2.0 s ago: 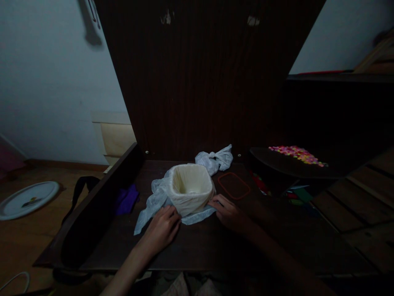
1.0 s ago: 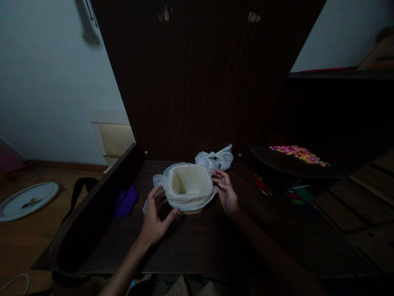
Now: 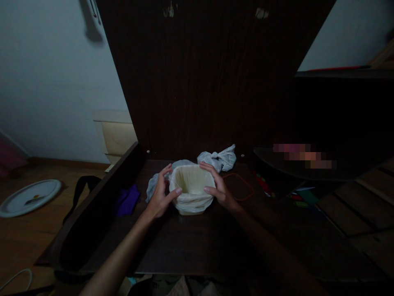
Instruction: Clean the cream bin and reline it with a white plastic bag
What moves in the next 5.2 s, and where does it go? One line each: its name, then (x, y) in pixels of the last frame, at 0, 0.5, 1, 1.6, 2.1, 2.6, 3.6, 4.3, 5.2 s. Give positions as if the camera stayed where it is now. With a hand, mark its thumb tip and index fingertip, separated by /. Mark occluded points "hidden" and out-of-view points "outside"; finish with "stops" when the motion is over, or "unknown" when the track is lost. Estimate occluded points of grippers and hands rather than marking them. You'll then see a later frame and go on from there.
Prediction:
small cream bin: (193, 187) (192, 187) (193, 187) (194, 188) (198, 197) (197, 208) (193, 192) stops
white plastic liner bag: (188, 195) (188, 194) (190, 195) (192, 196) (193, 198) (191, 200) (191, 197) (194, 204) (194, 204)
brown bin rim ring: (238, 187) (238, 187) (238, 187) (238, 187) (238, 187) (238, 187) (237, 185) (221, 179) (197, 185)
left hand: (180, 188)/(173, 168) (182, 189)/(179, 170) (184, 199)/(176, 163) (191, 209)/(176, 166) (195, 221)/(184, 180) unknown
right hand: (205, 189)/(199, 167) (201, 192)/(194, 161) (202, 201)/(197, 158) (205, 207)/(200, 159) (211, 225)/(205, 169) (213, 247)/(206, 182) (232, 194)/(243, 178) (224, 206)/(226, 165) (211, 211)/(195, 161)

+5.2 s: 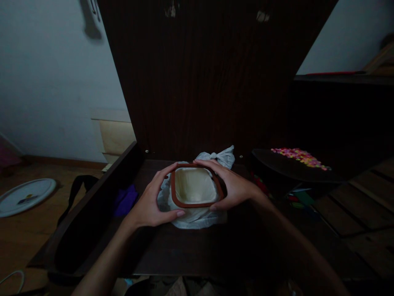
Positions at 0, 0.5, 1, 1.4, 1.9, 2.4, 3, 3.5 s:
left hand: (183, 209)/(177, 165) (183, 206)/(175, 167) (181, 204)/(176, 169) (181, 203)/(176, 169) (181, 204)/(176, 170) (181, 204)/(177, 171) (186, 199)/(181, 168) (190, 213)/(180, 168)
right hand: (210, 212)/(195, 161) (205, 207)/(191, 163) (205, 209)/(192, 166) (206, 204)/(200, 164) unknown

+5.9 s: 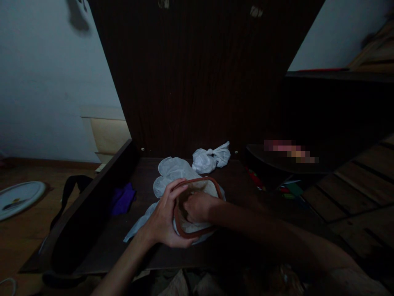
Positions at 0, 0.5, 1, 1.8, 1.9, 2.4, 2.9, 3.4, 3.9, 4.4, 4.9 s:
small cream bin: (196, 210) (195, 204) (193, 190) (193, 187) (193, 188) (192, 190) (192, 190) (211, 189) (222, 184) (220, 187) (219, 186)
white plastic liner bag: (187, 206) (188, 204) (193, 206) (192, 203) (191, 203) (190, 205) (189, 206) (200, 210) (211, 202) (209, 203) (205, 202)
brown bin rim ring: (197, 207) (196, 200) (193, 184) (193, 182) (193, 181) (193, 182) (193, 182) (213, 183) (225, 179) (221, 180) (220, 179)
knotted white trash bag: (211, 158) (211, 158) (211, 158) (211, 158) (211, 158) (211, 158) (211, 158) (211, 158) (213, 155) (211, 157) (184, 158)
left hand: (195, 235)/(189, 187) (194, 230)/(185, 180) (192, 209)/(181, 167) (190, 202)/(182, 169) (190, 202)/(182, 169) (182, 196)/(181, 170) (181, 193)/(180, 171) (206, 197)/(199, 173) (203, 156)/(202, 151) (205, 164)/(208, 159) (181, 166)/(180, 158)
right hand: (183, 217)/(184, 212) (195, 212)/(193, 212) (206, 195)/(201, 162) (204, 196)/(199, 163) (204, 195)/(200, 164) (206, 192)/(202, 164) (206, 189)/(204, 164) (213, 192)/(222, 169) (224, 200)/(240, 170) (219, 205)/(241, 173) (220, 204)/(242, 172)

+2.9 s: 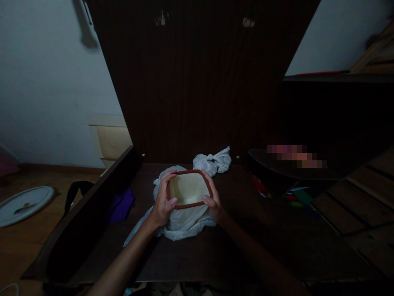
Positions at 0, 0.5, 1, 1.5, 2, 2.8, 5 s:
small cream bin: (189, 197) (207, 197) (220, 192) stops
white plastic liner bag: (185, 214) (196, 219) (208, 211) (208, 211) (204, 210) (213, 206) hidden
brown bin rim ring: (190, 189) (209, 190) (222, 186) (219, 187) (219, 186) stops
knotted white trash bag: (212, 162) (212, 162) (214, 160) (212, 162) (184, 163) (179, 164) (179, 164)
left hand: (177, 201)/(177, 177) (203, 205)/(197, 179) (202, 162)/(201, 156) (205, 169)/(208, 165) (180, 172)/(180, 163) (185, 211)/(192, 207) unknown
right hand: (203, 197)/(202, 170) (210, 200)/(219, 176) (222, 208)/(238, 177) (218, 213)/(241, 179) (219, 212)/(242, 178) (241, 218)/(235, 199) unknown

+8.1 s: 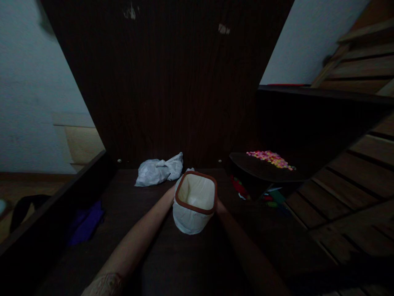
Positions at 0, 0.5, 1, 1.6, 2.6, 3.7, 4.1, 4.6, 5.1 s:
small cream bin: hidden hidden (195, 203) (202, 197) (204, 170) stops
white plastic liner bag: hidden hidden (194, 218) (201, 209) (204, 177) stops
brown bin rim ring: hidden hidden (197, 193) (203, 189) (206, 161) stops

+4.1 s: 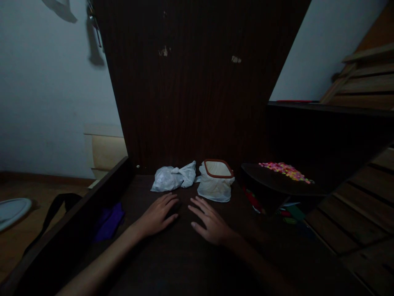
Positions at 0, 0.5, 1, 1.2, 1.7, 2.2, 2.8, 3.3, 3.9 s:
left hand: (176, 215)/(180, 202) (177, 231)/(182, 209) stops

